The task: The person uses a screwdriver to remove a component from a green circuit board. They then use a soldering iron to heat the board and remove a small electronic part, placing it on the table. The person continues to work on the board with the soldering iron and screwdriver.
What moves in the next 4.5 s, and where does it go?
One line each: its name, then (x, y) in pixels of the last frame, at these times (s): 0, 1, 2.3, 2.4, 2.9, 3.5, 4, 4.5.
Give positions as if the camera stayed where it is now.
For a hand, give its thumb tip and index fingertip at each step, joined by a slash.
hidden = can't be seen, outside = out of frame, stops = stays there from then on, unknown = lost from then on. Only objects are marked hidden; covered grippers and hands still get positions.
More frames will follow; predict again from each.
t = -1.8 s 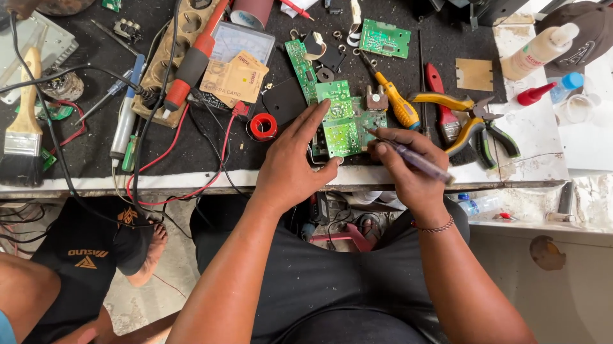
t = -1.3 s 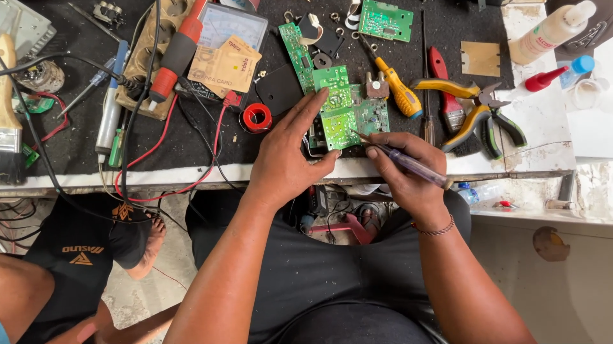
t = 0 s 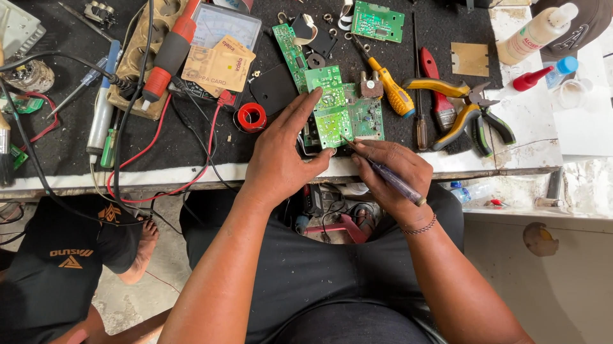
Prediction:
screwdriver with translucent purple handle: (385, 173) (386, 170) (383, 165) (384, 163) (387, 164) (385, 160) (391, 150) (394, 124)
left hand: (330, 151)/(320, 86) (330, 154)/(321, 87) (331, 152)/(320, 87) (330, 154)/(322, 88) (330, 155)/(322, 87) (331, 155)/(324, 87) (335, 153)/(321, 87) (341, 159)/(319, 88)
right hand: (352, 155)/(353, 150) (354, 151)/(354, 145) (351, 147)/(352, 139) (354, 145)/(354, 138) (348, 150)/(349, 141) (348, 147)/(349, 137) (354, 139)/(365, 117) (344, 115)/(369, 98)

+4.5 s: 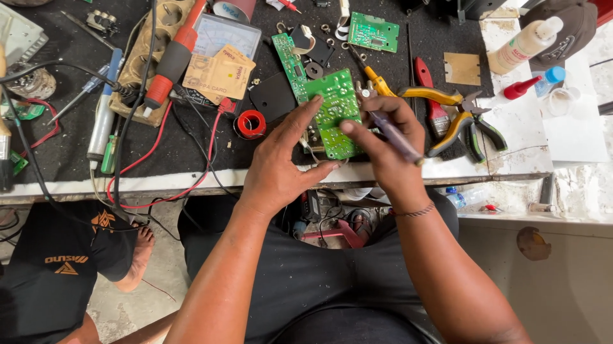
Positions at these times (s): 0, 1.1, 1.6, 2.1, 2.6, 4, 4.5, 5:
green circuit board with tan component side: (337, 115) (313, 133) (317, 133) (312, 141) (320, 125) (320, 139) (321, 135) (325, 134)
screwdriver with translucent purple handle: (391, 132) (382, 161) (370, 169) (368, 162) (379, 151) (371, 162) (382, 158) (384, 157)
left hand: (339, 165)/(319, 96) (338, 168)/(283, 89) (339, 169)/(288, 93) (347, 170)/(282, 103) (320, 163)/(286, 91) (324, 161)/(292, 91) (325, 161)/(288, 90) (331, 161)/(294, 92)
right hand: (343, 123)/(366, 106) (350, 149)/(358, 134) (331, 171)/(345, 150) (332, 179)/(340, 149) (335, 158)/(365, 132) (338, 156)/(361, 140) (350, 149)/(371, 134) (352, 147)/(375, 130)

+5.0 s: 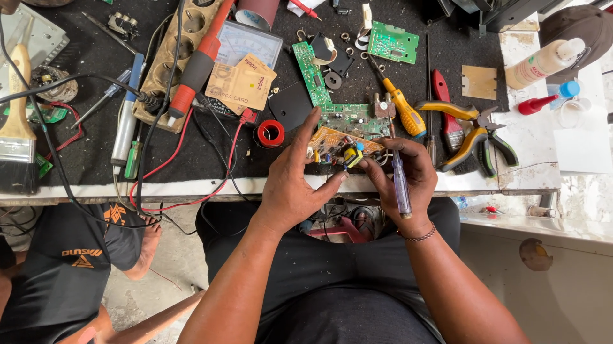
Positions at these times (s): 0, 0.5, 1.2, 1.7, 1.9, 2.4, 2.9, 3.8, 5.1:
green circuit board with tan component side: (342, 149) (341, 161) (336, 177) (331, 167) (328, 162) (355, 160) (350, 158) (354, 155) (372, 127)
screwdriver with translucent purple handle: (398, 172) (394, 180) (377, 183) (375, 183) (380, 182) (394, 179) (394, 177) (387, 174) (423, 162)
left hand: (348, 177)/(316, 111) (334, 166)/(321, 122) (337, 175)/(327, 131) (333, 171)/(335, 140) (328, 165)/(325, 134) (331, 162)/(334, 144) (326, 157)/(333, 145) (329, 158)/(333, 130) (333, 158)/(333, 131)
right hand: (367, 160)/(391, 146) (360, 169)/(381, 156) (358, 169)/(364, 163) (348, 173)/(358, 160) (346, 179)/(364, 159) (365, 168)/(370, 156) (366, 171)/(372, 153) (341, 183)/(362, 154) (402, 142)/(401, 144)

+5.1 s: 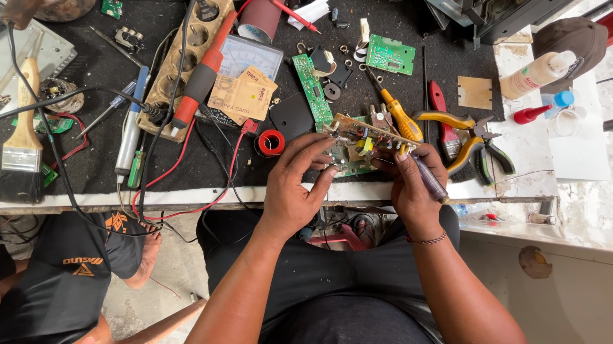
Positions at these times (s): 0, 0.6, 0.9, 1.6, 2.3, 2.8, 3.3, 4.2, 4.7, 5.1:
green circuit board with tan component side: (372, 137) (362, 150) (360, 149) (354, 154) (352, 164) (352, 168) (352, 165) (345, 161) (348, 159) (353, 159)
screwdriver with translucent purple handle: (421, 170) (422, 173) (418, 171) (412, 172) (409, 172) (409, 173) (410, 173) (406, 174) (410, 177) (411, 193)
left hand: (334, 167)/(334, 141) (328, 163)/(319, 136) (326, 164)/(316, 140) (325, 164)/(315, 147) (345, 170)/(328, 155) (343, 173)/(330, 162) (341, 172)/(330, 162) (330, 156)/(321, 137) (332, 160)/(320, 137) (332, 164)/(316, 129)
right hand: (401, 151)/(400, 153) (396, 156)/(395, 156) (393, 157)/(393, 157) (384, 159)/(384, 158) (380, 163)/(378, 158) (383, 166)/(380, 160) (378, 167)/(376, 161) (372, 163)/(374, 161) (377, 167)/(377, 161) (378, 185)/(378, 174)

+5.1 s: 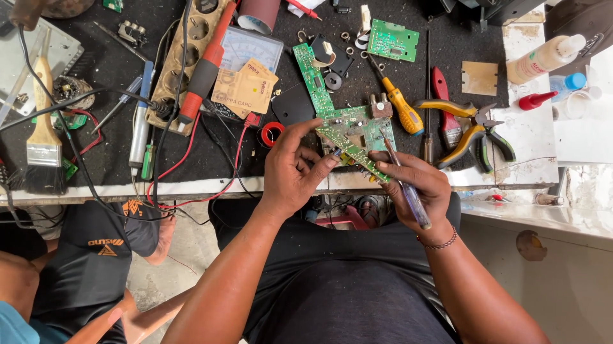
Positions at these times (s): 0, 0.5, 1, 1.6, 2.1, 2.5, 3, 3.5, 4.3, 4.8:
green circuit board with tan component side: (352, 153) (347, 142) (347, 142) (348, 143) (346, 145) (343, 143) (341, 140) (335, 137) (327, 163) (328, 165)
screwdriver with translucent purple handle: (406, 186) (388, 180) (389, 177) (393, 179) (393, 142) (360, 117) (357, 91) (357, 91) hidden hidden
soldering iron with brown wooden handle: (30, 10) (30, 10) (30, 10) (30, 10) (30, 10) (30, 10) (30, 10) (30, 10) (30, 10) outside
left hand: (332, 157)/(317, 123) (329, 149)/(326, 142) (326, 149)/(323, 139) (327, 147)/(324, 138) (326, 147)/(323, 137) (324, 145)/(323, 135) (326, 144)/(323, 134) (329, 145)/(327, 133) (321, 152)/(313, 159) (329, 165)/(322, 169)
right hand: (376, 178)/(376, 168) (370, 167)/(359, 168) (367, 166)/(362, 164) (373, 172)/(364, 160) (386, 128)/(373, 108) (371, 111)/(345, 102) (335, 170)/(343, 122) (340, 153)/(350, 111) (54, 14)/outside (31, 8)/(13, 12)

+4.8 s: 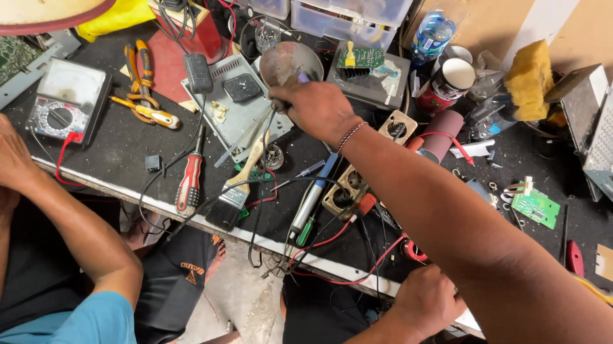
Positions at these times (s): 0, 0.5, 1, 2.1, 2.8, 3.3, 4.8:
green circuit board with tan component side: (487, 305) (487, 304) (476, 307) (474, 292) stops
soldering iron with brown wooden handle: (288, 84) (351, 87) (353, 97) (310, 129) (309, 136) (318, 168) outside
left hand: (454, 292)/(444, 292) (466, 282)/(462, 281) (457, 287)/(454, 291) (316, 199)/(300, 183) (308, 190)/(307, 180) (304, 218)/(303, 197) outside
right hand: (291, 104)/(272, 100) (339, 119)/(324, 103) (347, 149)/(329, 133) (324, 166)/(304, 164) (329, 170)/(292, 162) (348, 172)/(310, 148) outside

